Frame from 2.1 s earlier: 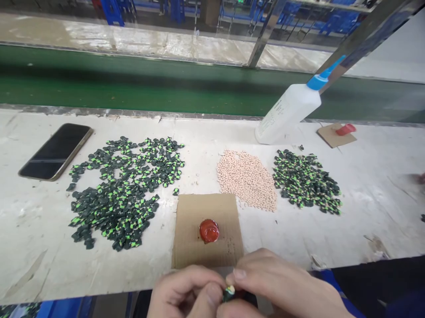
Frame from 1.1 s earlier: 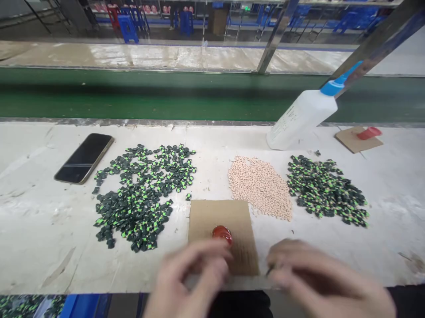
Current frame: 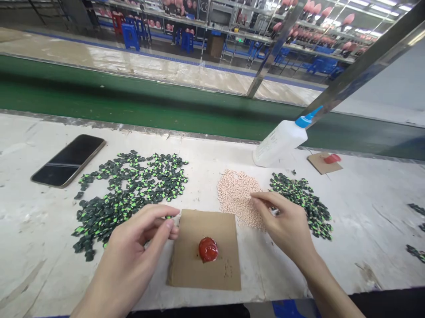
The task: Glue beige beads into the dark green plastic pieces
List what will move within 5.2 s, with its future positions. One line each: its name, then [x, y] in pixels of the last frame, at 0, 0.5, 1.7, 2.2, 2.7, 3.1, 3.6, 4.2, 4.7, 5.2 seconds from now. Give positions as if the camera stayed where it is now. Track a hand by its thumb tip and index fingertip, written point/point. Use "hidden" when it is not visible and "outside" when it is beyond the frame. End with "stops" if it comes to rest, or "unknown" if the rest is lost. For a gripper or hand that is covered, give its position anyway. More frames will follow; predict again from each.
dark green plastic piece: hidden hidden hidden hidden hidden [217, 277] [220, 278] [223, 280] [261, 300] [259, 310]
beige bead: hidden hidden [228, 269] [226, 274] [224, 278] [226, 256] [226, 258] [244, 262] [248, 282] [243, 289]
left hand: [154, 219]/[165, 217] [212, 258]/[229, 258] [194, 268]/[210, 279] [198, 275]/[208, 288] [191, 275]/[199, 284] [183, 263]/[186, 267] [184, 262]/[188, 267] [179, 269]/[190, 262] [219, 286]/[222, 279] [213, 290]/[225, 289]
right hand: [238, 201]/[231, 203] [231, 255]/[229, 254] [210, 264]/[210, 273] unknown

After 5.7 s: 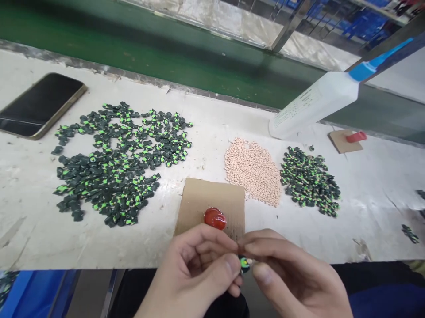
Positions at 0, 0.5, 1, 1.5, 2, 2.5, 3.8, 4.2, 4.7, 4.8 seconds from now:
dark green plastic piece: [244, 264] [253, 241] [258, 227] hidden hidden hidden hidden hidden hidden hidden
beige bead: hidden hidden hidden hidden hidden hidden [255, 234] [247, 240] [237, 247] [238, 251]

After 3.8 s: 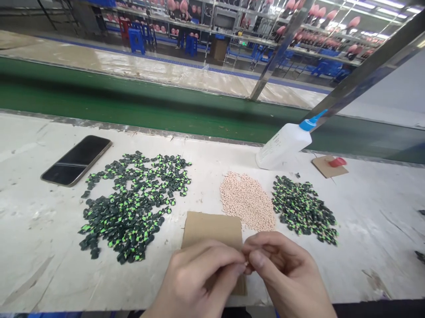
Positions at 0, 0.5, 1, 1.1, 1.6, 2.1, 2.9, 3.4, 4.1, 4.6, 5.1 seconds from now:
dark green plastic piece: hidden hidden hidden hidden hidden hidden [229, 276] [238, 287] [230, 288] hidden hidden
beige bead: [246, 263] [239, 269] [231, 276] [230, 279] [234, 269] [230, 259] [251, 270] [246, 284] [233, 284] hidden hidden
left hand: [217, 259]/[233, 268] [201, 256]/[217, 257] [204, 271]/[213, 279] [201, 279]/[213, 283] [183, 266]/[194, 264] [182, 266]/[196, 256] [213, 281]/[217, 270] [217, 283]/[221, 282] [219, 279]/[211, 283] unknown
right hand: [228, 251]/[231, 244] [233, 253]/[225, 230] [212, 274]/[211, 283] [215, 275]/[215, 283] [226, 267]/[222, 278] [225, 265]/[215, 264] [239, 267]/[237, 275] [231, 278]/[229, 289] [215, 288]/[212, 283] unknown

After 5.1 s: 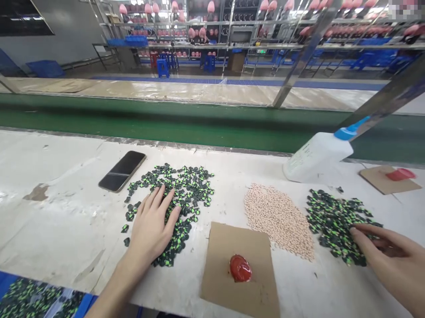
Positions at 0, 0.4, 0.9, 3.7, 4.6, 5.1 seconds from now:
dark green plastic piece: hidden hidden [165, 247] hidden hidden outside
beige bead: hidden hidden hidden [260, 281] [290, 312] outside
left hand: [160, 203]/[158, 189] [157, 242]/[162, 225] [159, 230]/[168, 232] [187, 275]/[203, 269] unknown
right hand: [331, 227]/[335, 232] [254, 221]/[250, 216] [270, 215]/[260, 216] [251, 286]/[242, 287] [268, 306]/[272, 314] [255, 314]/[251, 316]

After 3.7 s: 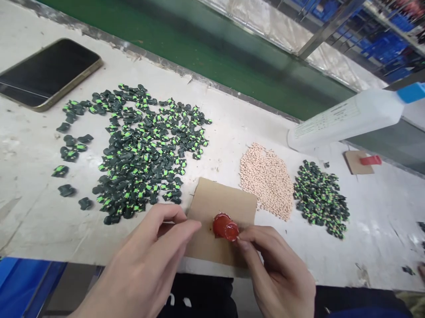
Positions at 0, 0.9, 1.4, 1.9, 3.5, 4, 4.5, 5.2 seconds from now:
dark green plastic piece: hidden hidden [260, 284] [273, 233] hidden hidden hidden hidden
beige bead: [238, 238] [283, 280] [265, 284] hidden hidden hidden hidden hidden
beige bead: hidden hidden hidden hidden [283, 248] [273, 259] [257, 249] [239, 237]
right hand: [226, 240]/[219, 242] [257, 271]/[261, 280] [236, 273]/[243, 287] [253, 233]/[252, 233] [254, 241]/[256, 243] [248, 253]/[242, 249] [237, 241]/[235, 252] [228, 242]/[222, 244]

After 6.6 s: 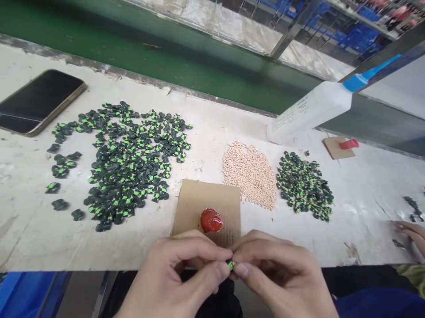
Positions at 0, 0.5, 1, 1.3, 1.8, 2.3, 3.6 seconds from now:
dark green plastic piece: [230, 265] [226, 256] [253, 238] hidden hidden hidden hidden
beige bead: [234, 264] [226, 252] hidden hidden hidden hidden hidden
right hand: [213, 258]/[214, 270] [202, 261]/[218, 244] [237, 235]/[237, 237] [286, 185]/[283, 188] [229, 175]/[218, 175] [236, 170]/[226, 169] [251, 224]/[241, 218]

